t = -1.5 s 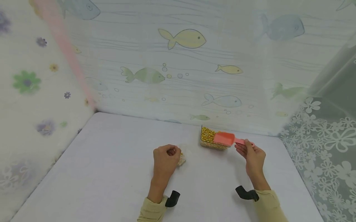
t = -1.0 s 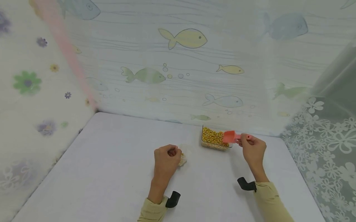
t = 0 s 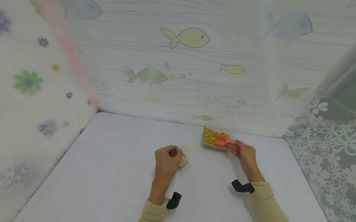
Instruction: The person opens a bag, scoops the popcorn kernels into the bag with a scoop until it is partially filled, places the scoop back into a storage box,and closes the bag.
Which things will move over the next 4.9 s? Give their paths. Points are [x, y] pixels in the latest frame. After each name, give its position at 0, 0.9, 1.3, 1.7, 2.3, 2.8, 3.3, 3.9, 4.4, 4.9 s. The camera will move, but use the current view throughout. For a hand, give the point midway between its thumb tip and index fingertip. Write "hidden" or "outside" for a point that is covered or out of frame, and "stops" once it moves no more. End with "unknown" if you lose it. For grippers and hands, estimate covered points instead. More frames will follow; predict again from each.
pink plastic scoop: [224, 141] [223, 140] [225, 137] [229, 136] [231, 136] [227, 140] [217, 145] [204, 151] [200, 151] [195, 150]
right hand: [233, 140] [234, 142] [238, 142] [242, 143] [245, 143] [241, 146] [233, 150] [221, 152] [216, 151] [211, 148]

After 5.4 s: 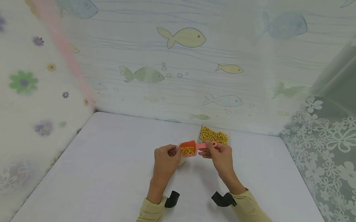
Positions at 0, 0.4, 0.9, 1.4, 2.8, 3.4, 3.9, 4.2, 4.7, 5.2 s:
pink plastic scoop: [191, 148] [190, 148] [193, 150] [208, 151] [221, 139] [222, 141] [221, 139] [223, 138] [225, 135] [219, 142]
right hand: [203, 143] [200, 143] [207, 147] [224, 150] [230, 137] [232, 140] [234, 142] [235, 142] [238, 142] [234, 146]

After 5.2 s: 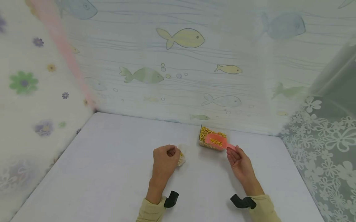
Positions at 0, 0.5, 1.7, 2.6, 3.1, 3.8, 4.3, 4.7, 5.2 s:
pink plastic scoop: [218, 142] [203, 151] [191, 149] [190, 149] [203, 151] [228, 139] [225, 138] [220, 138] [218, 138]
right hand: [234, 146] [219, 152] [203, 146] [203, 145] [218, 149] [240, 138] [234, 135] [230, 135] [227, 137]

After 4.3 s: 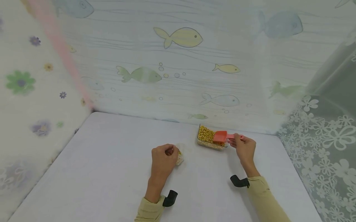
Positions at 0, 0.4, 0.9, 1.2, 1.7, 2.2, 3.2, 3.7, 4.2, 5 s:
pink plastic scoop: [223, 137] [219, 137] [216, 137] [217, 138] [218, 136] [223, 133] [219, 138] [210, 145] [197, 151] [192, 150]
right hand: [232, 134] [228, 134] [226, 136] [227, 139] [231, 139] [235, 139] [233, 144] [224, 148] [212, 152] [205, 150]

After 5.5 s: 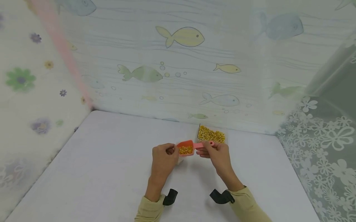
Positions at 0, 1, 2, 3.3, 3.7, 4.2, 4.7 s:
pink plastic scoop: [189, 147] [190, 148] [226, 133] [220, 140] [218, 139] stops
right hand: [200, 143] [202, 145] [236, 131] [231, 138] [229, 140] [229, 137] [227, 138]

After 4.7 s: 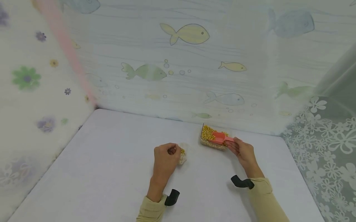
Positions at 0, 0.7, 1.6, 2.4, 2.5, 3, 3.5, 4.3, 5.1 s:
pink plastic scoop: [221, 138] [222, 134] [225, 136] [205, 148] [201, 149] [195, 147] [193, 147] [193, 145] [230, 136]
right hand: [231, 138] [234, 138] [240, 141] [221, 149] [218, 149] [211, 148] [206, 144] [205, 141] [238, 135]

